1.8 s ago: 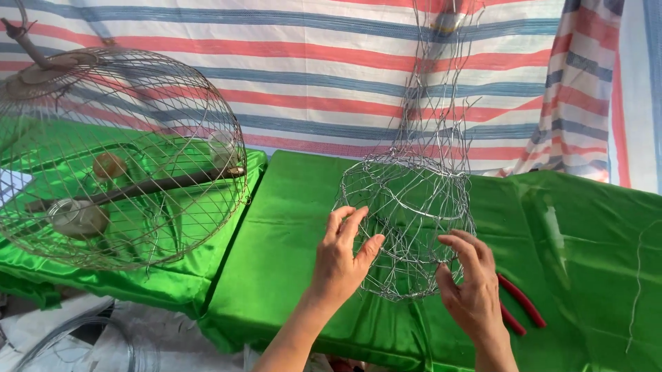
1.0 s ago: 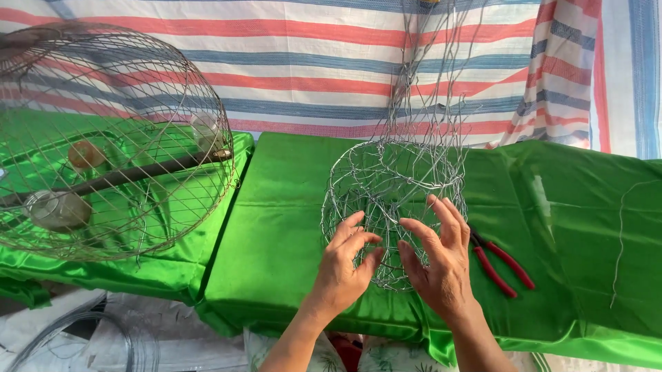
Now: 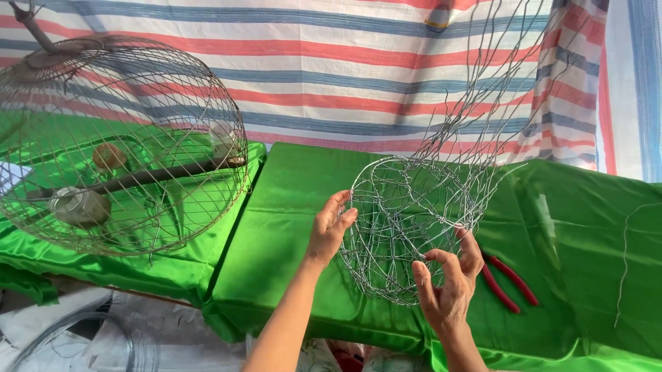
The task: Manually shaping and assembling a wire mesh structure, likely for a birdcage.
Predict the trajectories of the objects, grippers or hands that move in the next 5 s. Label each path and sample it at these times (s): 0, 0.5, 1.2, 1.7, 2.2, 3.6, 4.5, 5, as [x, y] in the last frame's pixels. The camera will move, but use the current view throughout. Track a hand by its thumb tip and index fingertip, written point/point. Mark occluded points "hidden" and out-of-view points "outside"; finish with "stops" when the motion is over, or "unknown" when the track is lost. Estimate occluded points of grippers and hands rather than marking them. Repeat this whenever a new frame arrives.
unfinished silver wire mesh cage: [410, 223] [386, 212] [360, 221] [357, 222] [360, 221] [366, 227] [388, 233] [390, 241]
left hand: [355, 212]/[353, 193] [337, 237]/[325, 210] [351, 304]/[325, 265] [313, 259]/[298, 235] [304, 240]/[299, 224] [343, 268]/[336, 264] [316, 261]/[293, 238] [335, 298]/[306, 256]
right hand: [418, 264]/[424, 259] [420, 256]/[422, 258] [421, 225]/[420, 222] [388, 249]/[392, 244] [352, 258]/[358, 241] [423, 264]/[416, 259] [456, 266]/[452, 263] [468, 265]/[464, 260]

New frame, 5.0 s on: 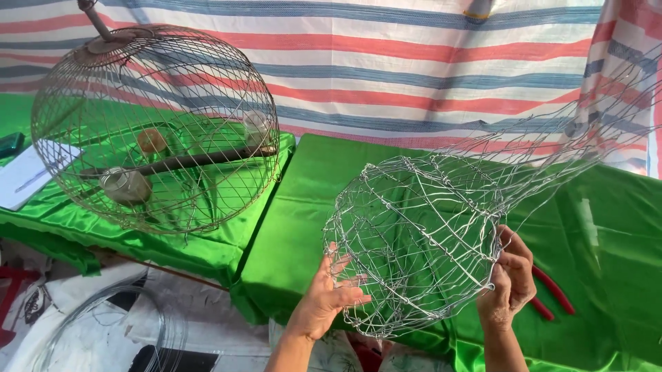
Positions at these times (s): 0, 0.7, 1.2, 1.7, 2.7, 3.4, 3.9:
unfinished silver wire mesh cage: [416, 237] [378, 213] [389, 220] [391, 219] [394, 221] [403, 235] [380, 224]
left hand: [357, 289]/[330, 246] [347, 276]/[297, 241] [356, 289]/[312, 242] [361, 294]/[315, 244] [370, 292]/[316, 245] [319, 237]/[319, 216] [349, 287]/[295, 251]
right hand: [499, 267]/[494, 262] [441, 250]/[448, 229] [442, 238]/[443, 233] [447, 235]/[447, 230] [445, 249]/[460, 222] [460, 275]/[459, 262] [459, 243]/[444, 220]

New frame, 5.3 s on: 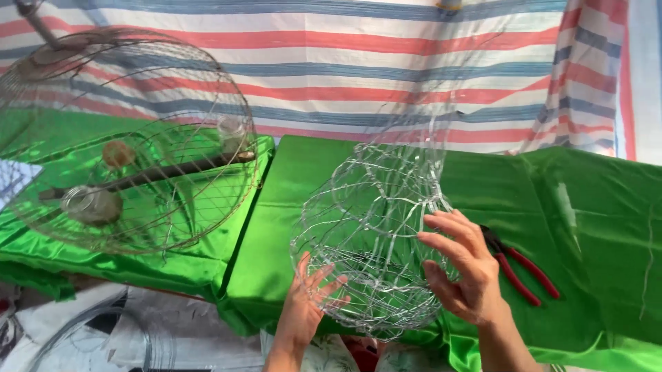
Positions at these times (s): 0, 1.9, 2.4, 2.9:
unfinished silver wire mesh cage: [374, 240] [329, 206] [337, 205] [337, 205]
red-handled pliers: [514, 263] [581, 262] [627, 271] outside
left hand: [307, 269]/[303, 253] [286, 245]/[281, 234] [278, 270]/[269, 253] [166, 357]/[150, 275]
right hand: [428, 263]/[423, 237] [603, 266]/[601, 259] unknown

